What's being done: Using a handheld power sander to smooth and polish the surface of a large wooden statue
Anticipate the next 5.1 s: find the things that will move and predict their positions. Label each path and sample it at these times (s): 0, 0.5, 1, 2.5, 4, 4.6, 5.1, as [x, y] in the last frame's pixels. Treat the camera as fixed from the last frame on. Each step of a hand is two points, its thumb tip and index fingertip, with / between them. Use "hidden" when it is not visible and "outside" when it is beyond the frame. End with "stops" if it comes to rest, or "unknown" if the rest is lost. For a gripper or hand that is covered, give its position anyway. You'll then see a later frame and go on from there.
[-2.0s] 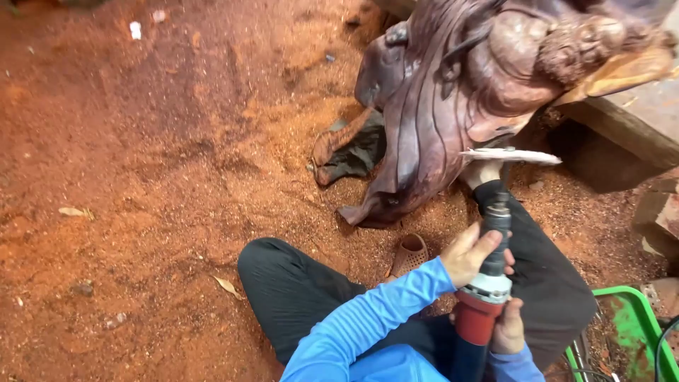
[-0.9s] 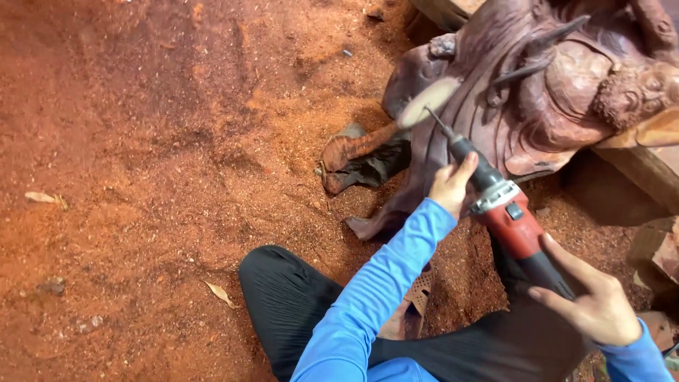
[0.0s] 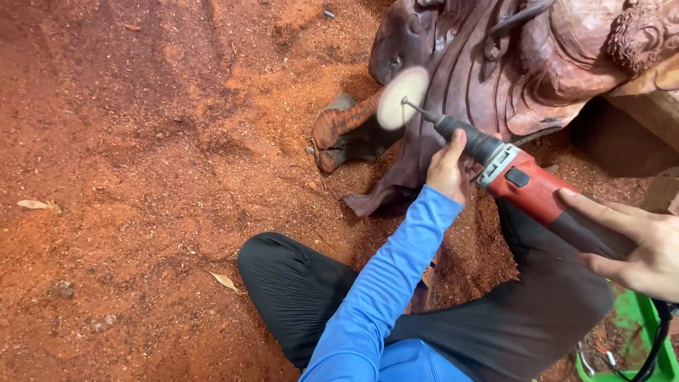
red and black power sander with disc: [521, 183] [518, 184] [520, 183] [521, 203] [573, 157] [570, 141] [582, 128]
left hand: [457, 133]/[473, 136] [455, 137]/[472, 138] [455, 140]/[466, 148] [457, 157]/[479, 150] [498, 80]/[504, 92] [494, 87]/[503, 91] [485, 93]/[500, 96]
right hand: [594, 265]/[567, 192] [593, 268]/[564, 195] [607, 265]/[568, 190] [622, 281]/[574, 211] [590, 277]/[623, 249] outside outside

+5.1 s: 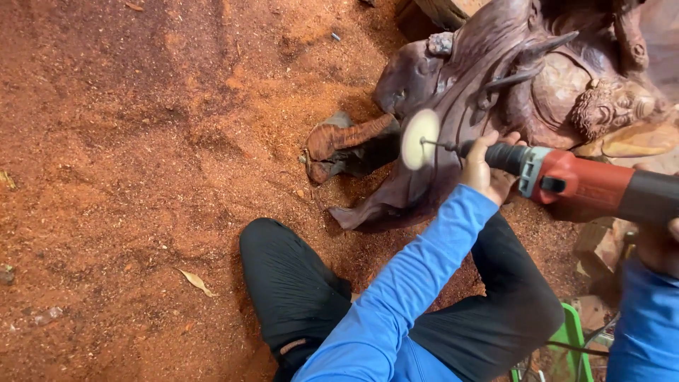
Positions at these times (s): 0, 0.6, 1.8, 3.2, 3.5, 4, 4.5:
red and black power sander with disc: [564, 178] [569, 202] [561, 264] [548, 272] [550, 272] [551, 283] [555, 274]
left hand: [492, 137]/[504, 141] [501, 150]/[499, 154] [498, 210]/[505, 212] [492, 214]/[498, 212] [498, 211]/[503, 211] [495, 224]/[501, 221] [496, 211]/[506, 210]
right hand: [658, 201]/[654, 182] [675, 244]/outside [649, 320]/[654, 275] [622, 335]/[628, 290] [623, 336]/[631, 292] [625, 348]/[630, 302] [639, 346]/[654, 300]

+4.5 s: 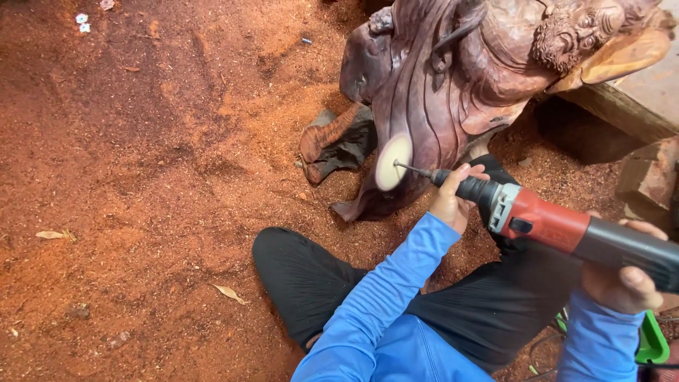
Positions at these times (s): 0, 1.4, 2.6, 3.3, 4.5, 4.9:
red and black power sander with disc: [533, 218] [449, 194] [518, 150] [518, 157] [519, 165] [518, 182]
left hand: [463, 167]/[479, 165] [381, 160]/[388, 159] [448, 125]/[463, 118] [445, 133]/[461, 128] [444, 138]/[462, 133] [444, 126]/[468, 131]
right hand: [630, 274]/[640, 222] [483, 357]/[476, 365] [552, 175]/[554, 125] [556, 179]/[552, 132] [555, 189]/[550, 141] [508, 224]/[545, 146]

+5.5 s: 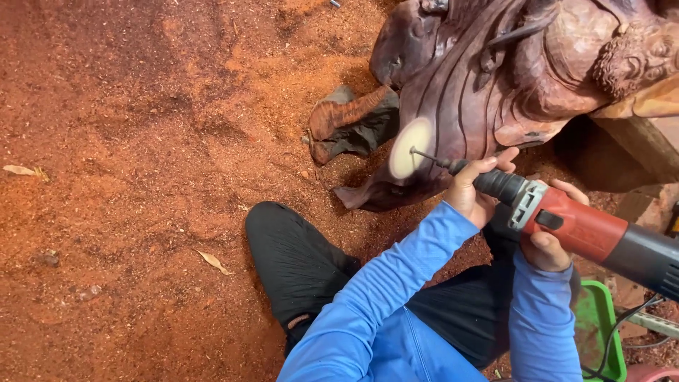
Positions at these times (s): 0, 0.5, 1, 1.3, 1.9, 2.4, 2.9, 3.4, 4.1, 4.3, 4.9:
red and black power sander with disc: [559, 216] [560, 219] [563, 218] [570, 222] [556, 206] [571, 161] [584, 153] [583, 153] [569, 151] [575, 148] [567, 155]
left hand: [490, 161]/[511, 148] [489, 167]/[509, 163] [488, 168]/[505, 176] [493, 170]/[513, 176] [483, 154]/[500, 163] [490, 122]/[509, 118] [500, 117]/[521, 113] [496, 120]/[517, 118] [485, 113]/[509, 115] [492, 108]/[513, 114] [482, 123]/[496, 121]
right hand: [541, 236]/[562, 180] [549, 238]/[562, 183] [551, 237]/[560, 184] [559, 239]/[565, 186] [540, 219]/[551, 169] [561, 170]/[555, 134] [576, 159]/[565, 125] [578, 159]/[564, 128] [561, 159]/[555, 121] [565, 155]/[556, 119] [563, 164]/[549, 132]

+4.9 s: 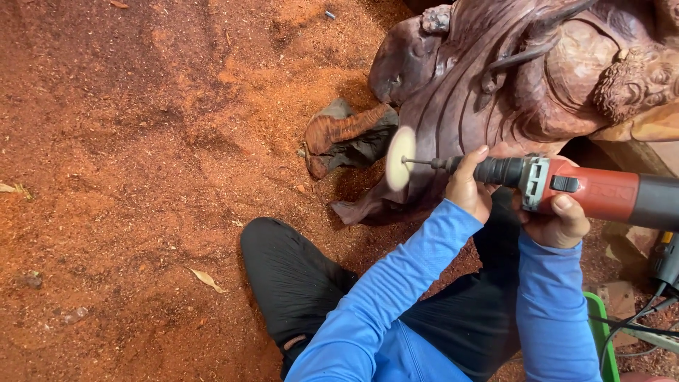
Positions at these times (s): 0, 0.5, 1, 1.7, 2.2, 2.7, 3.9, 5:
red and black power sander with disc: [567, 187] [575, 182] [578, 177] [573, 169] [564, 187] [563, 192] [575, 199] [589, 196]
left hand: [481, 149]/[494, 147] [495, 132]/[514, 133] [493, 129]/[510, 135] [490, 124]/[510, 121] [489, 132]/[505, 133] [494, 132]/[512, 131] [526, 123]/[532, 128] [543, 114]/[548, 127]
right hand: [565, 199]/[549, 163] [567, 191]/[556, 155] [569, 186]/[557, 149] [558, 184]/[572, 137] [550, 201]/[556, 155] [550, 204]/[551, 164] [564, 208]/[584, 162] [580, 208]/[574, 165]

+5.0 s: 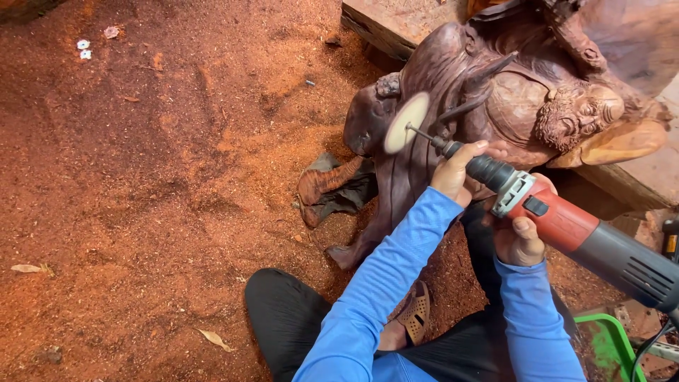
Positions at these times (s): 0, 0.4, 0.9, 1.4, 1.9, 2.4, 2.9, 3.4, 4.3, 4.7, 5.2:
red and black power sander with disc: [539, 208] [536, 209] [533, 207] [528, 192] [524, 184] [524, 194] [530, 237] [536, 282] [531, 304] [536, 322] [522, 343]
left hand: [488, 141]/[496, 151] [475, 149]/[490, 153] [470, 155]/[485, 156] [456, 156]/[472, 156] [449, 159]/[468, 161] [449, 168]/[462, 166] [457, 196]/[474, 197] [463, 229]/[478, 235] [475, 248]/[486, 251] [485, 252]/[494, 258] [453, 286]/[467, 291]
right hand: [528, 219]/[521, 181] [523, 222]/[538, 180] [520, 222]/[526, 180] [509, 205]/[509, 169] [511, 195]/[502, 171] [511, 207]/[510, 163] [515, 252]/[512, 213] [524, 293]/[516, 263] [525, 309]/[518, 288] [528, 324]/[521, 291] [512, 360]/[506, 303]

